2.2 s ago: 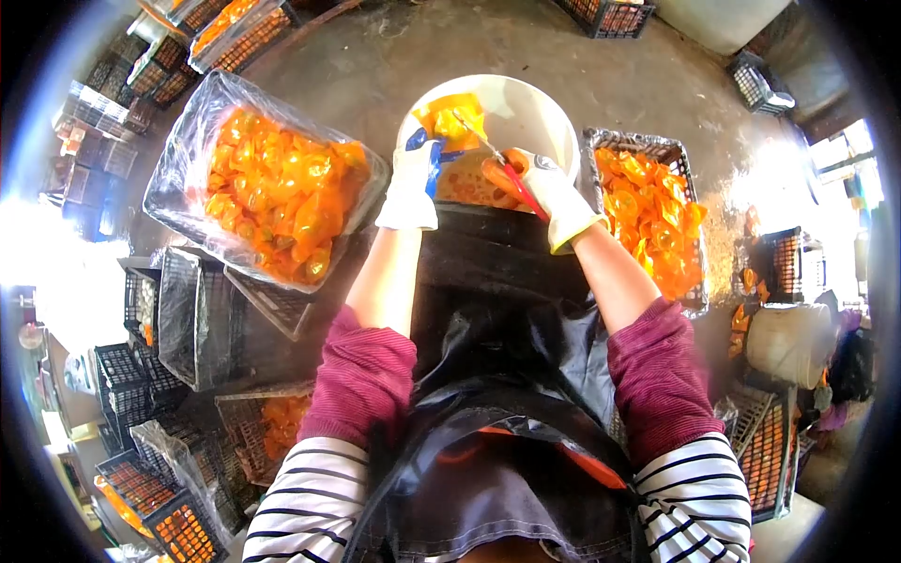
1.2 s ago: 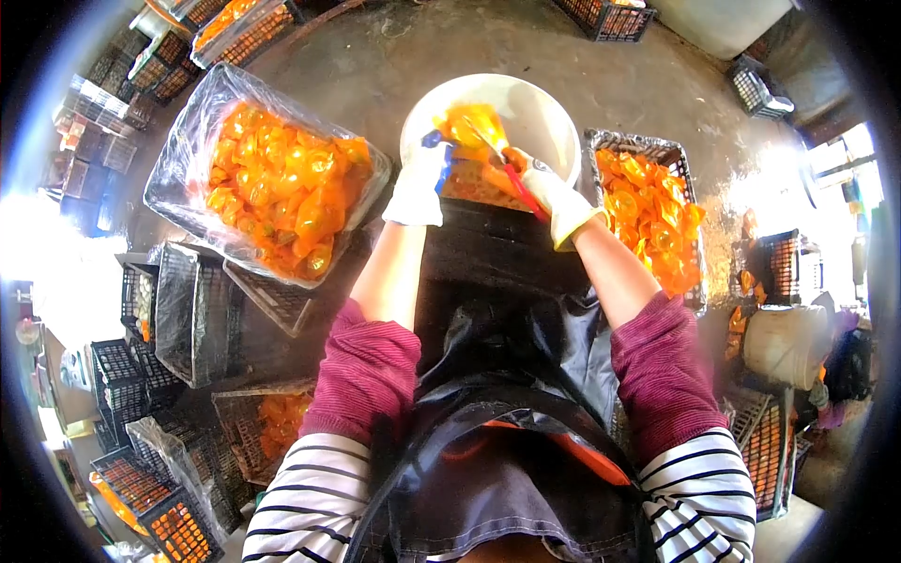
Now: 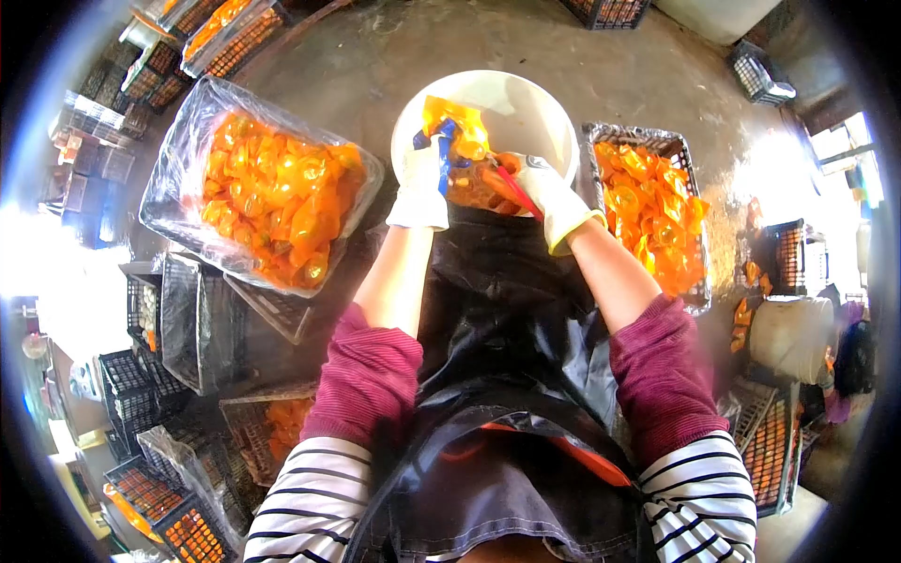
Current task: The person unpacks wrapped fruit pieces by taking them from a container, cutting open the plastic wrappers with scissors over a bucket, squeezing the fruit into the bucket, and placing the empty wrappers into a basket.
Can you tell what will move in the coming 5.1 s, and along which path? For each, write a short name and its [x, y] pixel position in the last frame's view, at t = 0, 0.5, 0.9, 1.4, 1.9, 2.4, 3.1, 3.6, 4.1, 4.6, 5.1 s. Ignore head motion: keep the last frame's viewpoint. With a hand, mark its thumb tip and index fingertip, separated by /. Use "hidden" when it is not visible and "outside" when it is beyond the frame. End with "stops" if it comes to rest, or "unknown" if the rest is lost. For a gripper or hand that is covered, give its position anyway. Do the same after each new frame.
red-handled scissors: [501, 172] [521, 151] [575, 159] [548, 151] [548, 152] [507, 176] [495, 167] [499, 165] stops
orange plastic fruit packet: [456, 128] [481, 89] hidden hidden hidden hidden hidden hidden hidden hidden hidden
orange plastic fruit packet: hidden hidden hidden [301, 217] [405, 141] [404, 120] [451, 119] [469, 125] [480, 125] [473, 130] [475, 131]
left hand: [448, 122]/[444, 120] [393, 136]/[397, 126] [319, 217]/[295, 205] [301, 196]/[304, 193] [395, 143]/[381, 121] [381, 113]/[396, 106] [441, 127]/[440, 120] [461, 132]/[454, 127] [466, 136]/[460, 122] [450, 140]/[453, 127] [461, 144]/[451, 129]
right hand: [494, 167]/[484, 163] [521, 138]/[509, 143] [587, 124]/[555, 128] [541, 129]/[525, 132] [538, 131]/[520, 138] [492, 169]/[483, 164] [485, 173]/[484, 171] [496, 169]/[488, 168] [498, 159]/[486, 156] [485, 176]/[482, 172] [504, 159]/[497, 153]

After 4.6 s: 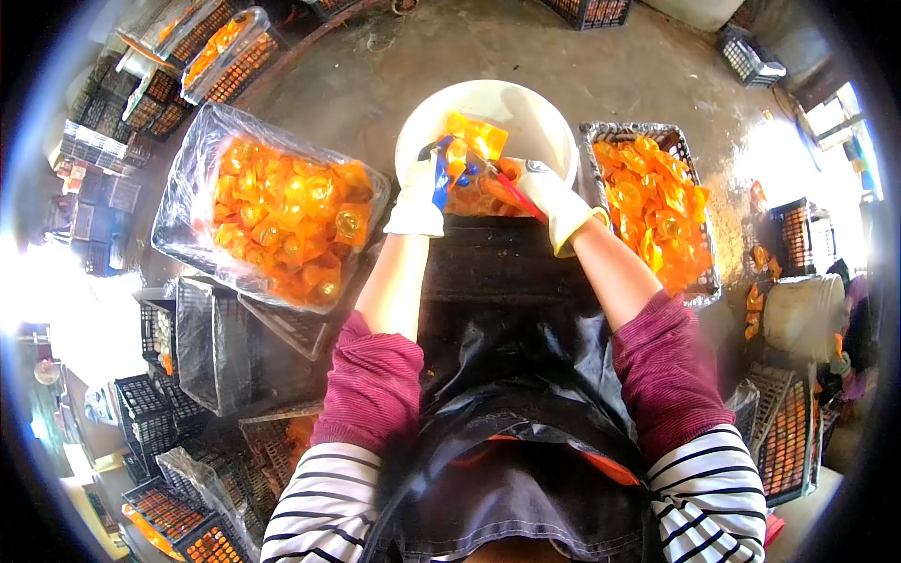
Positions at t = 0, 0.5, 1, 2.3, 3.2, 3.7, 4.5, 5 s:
red-handled scissors: [504, 180] [505, 176] [507, 157] [610, 166] [502, 177] [506, 167] [502, 167] [502, 174]
orange plastic fruit packet: hidden hidden hidden hidden [424, 143] [453, 136] [464, 134] [460, 146]
left hand: [451, 151]/[453, 138] [462, 154]/[451, 140] [335, 176]/[334, 168] [341, 249]/[337, 241] [414, 142]/[418, 132] [446, 148]/[446, 130] [444, 147]/[447, 133] [435, 154]/[440, 146]
right hand: [488, 183]/[485, 180] [505, 166]/[498, 160] [486, 148]/[474, 158] [636, 146]/[609, 131] [490, 182]/[486, 166] [506, 164]/[495, 160] [492, 175]/[492, 168] [487, 178]/[491, 166]

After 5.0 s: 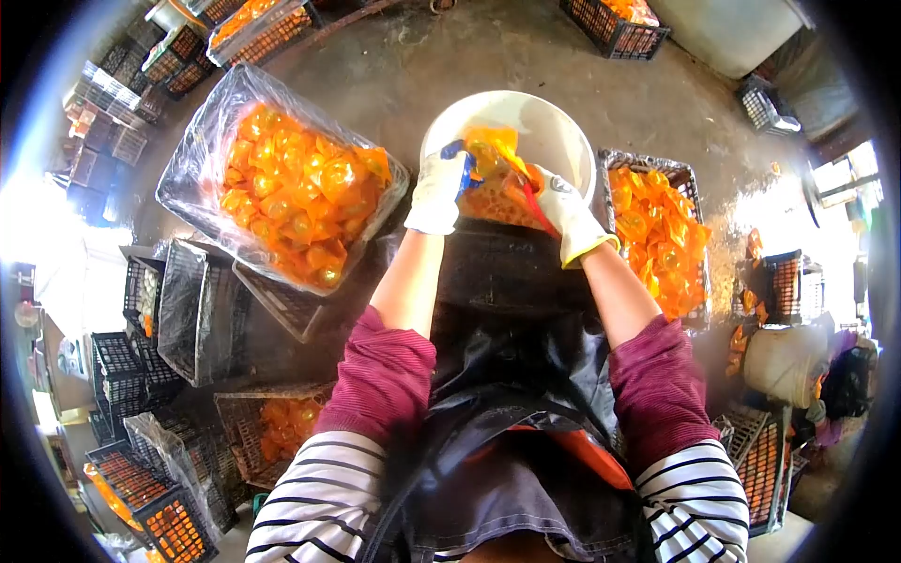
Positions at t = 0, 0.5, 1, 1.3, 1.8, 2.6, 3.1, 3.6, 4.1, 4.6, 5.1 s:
red-handled scissors: [527, 184] [528, 185] [532, 182] [532, 184] [520, 184] [536, 178] [532, 175] [571, 175] [604, 178] [593, 182] [547, 153]
orange plastic fruit packet: [491, 151] [500, 146] [500, 143] [500, 142] [490, 149] [507, 135] [506, 136] [596, 113] hidden hidden hidden
left hand: [467, 154]/[472, 147] [479, 133]/[486, 128] [488, 133]/[482, 136] [488, 149]/[482, 145] [484, 146]/[483, 150] [512, 139]/[516, 147] [518, 168]/[505, 161] [492, 144]/[498, 143] [461, 106]/[479, 110] [511, 112]/[498, 88] [285, 173]/[258, 171]
right hand: [513, 186]/[517, 175] [518, 178]/[514, 173] [522, 186]/[524, 178] [520, 184]/[515, 172] [511, 179]/[508, 179] [531, 177]/[529, 170] [531, 172]/[527, 167] [572, 149]/[557, 144] [633, 152]/[603, 143] [612, 151]/[580, 141] [559, 125]/[535, 127]

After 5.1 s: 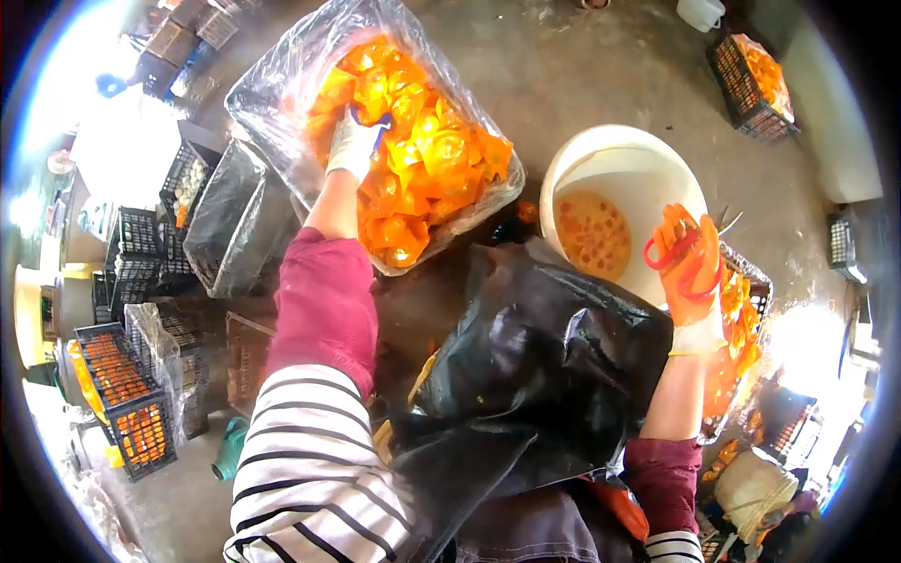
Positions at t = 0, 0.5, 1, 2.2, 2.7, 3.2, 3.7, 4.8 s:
red-handled scissors: [686, 245] [680, 256] [663, 259] [632, 246] [638, 253] [643, 249] stops
orange plastic fruit packet: [367, 107] [362, 142] [583, 179] [618, 180] [634, 187] [634, 183] [652, 203] [648, 208]
left hand: [389, 124]/[356, 109] [337, 122]/[358, 103] [589, 143]/[599, 142] [604, 144]/[617, 134] [617, 148]/[631, 142] [634, 184]/[634, 163] [647, 213]/[645, 178] [628, 212]/[632, 194]
right hand: [710, 225]/[686, 211] [686, 232]/[667, 223] [661, 243]/[648, 237] [621, 247]/[617, 236] [629, 244]/[621, 236] [644, 243]/[630, 240] [644, 240]/[637, 232] [650, 245]/[644, 238]

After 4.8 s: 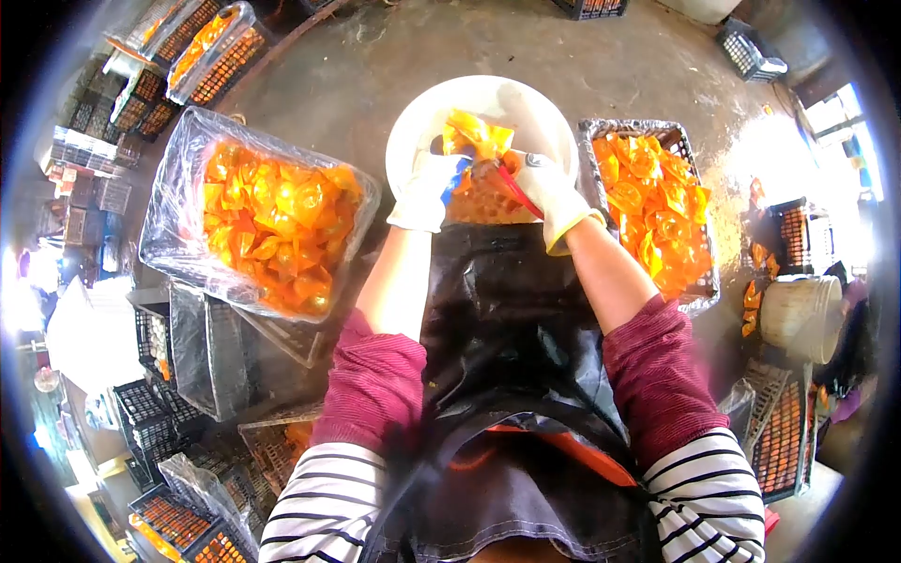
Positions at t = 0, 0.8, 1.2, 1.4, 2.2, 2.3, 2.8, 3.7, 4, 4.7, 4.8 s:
red-handled scissors: [504, 172] [591, 159] [558, 158] [545, 154] [483, 185] [487, 187] [493, 171] [501, 181] [491, 179] [500, 182] [491, 182]
orange plastic fruit packet: hidden hidden [273, 239] [263, 247] [421, 158] [425, 159] [432, 131] [447, 135] [454, 133] [465, 133] [458, 141]
left hand: [460, 154]/[456, 137] [295, 249]/[268, 240] [280, 238]/[277, 236] [253, 247]/[262, 238] [406, 141]/[408, 136] [396, 135]/[406, 128] [427, 141]/[427, 127] [445, 144]/[439, 126] [449, 157]/[447, 141] [457, 156]/[461, 149] [450, 154]/[450, 141]
right hand: [500, 166]/[494, 164] [616, 130]/[569, 120] [567, 123]/[535, 125] [541, 124]/[518, 131] [476, 194]/[470, 183] [475, 193]/[472, 186] [478, 178]/[482, 169] [485, 174]/[486, 171] [480, 177]/[481, 170] [493, 164]/[478, 162] [478, 167]/[465, 173]

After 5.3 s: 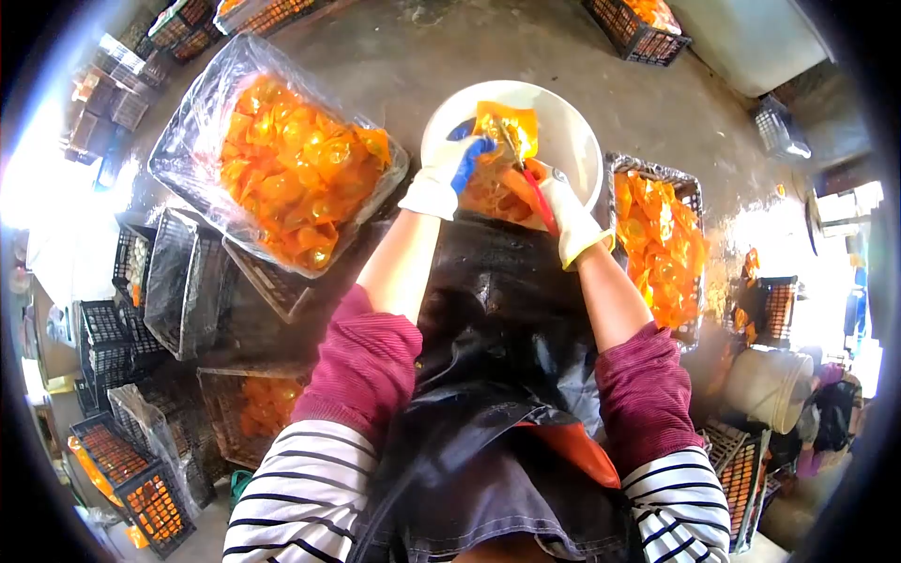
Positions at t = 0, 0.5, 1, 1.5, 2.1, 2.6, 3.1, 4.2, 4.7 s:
red-handled scissors: [525, 172] [525, 176] [544, 174] [615, 183] [595, 181] [589, 187] [583, 180] [558, 176] [551, 184]
orange plastic fruit packet: [505, 132] [508, 135] [525, 128] hidden hidden hidden hidden hidden hidden
orange plastic fruit packet: hidden hidden hidden hidden hidden [322, 212] [365, 107] [420, 119] [458, 122]
left hand: [484, 136]/[484, 129] [491, 128]/[490, 125] [476, 131]/[471, 123] [323, 226]/[310, 216] [313, 228]/[310, 220] [317, 206]/[315, 199] [380, 112]/[367, 96] [429, 128]/[416, 118] [432, 109]/[446, 109]
right hand: [518, 173]/[509, 168] [518, 174]/[505, 176] [551, 156]/[547, 145] [652, 173]/[612, 147] [617, 158]/[588, 149] [605, 158]/[581, 156] [579, 157]/[556, 155] [565, 151]/[537, 156] [536, 175]/[531, 169]

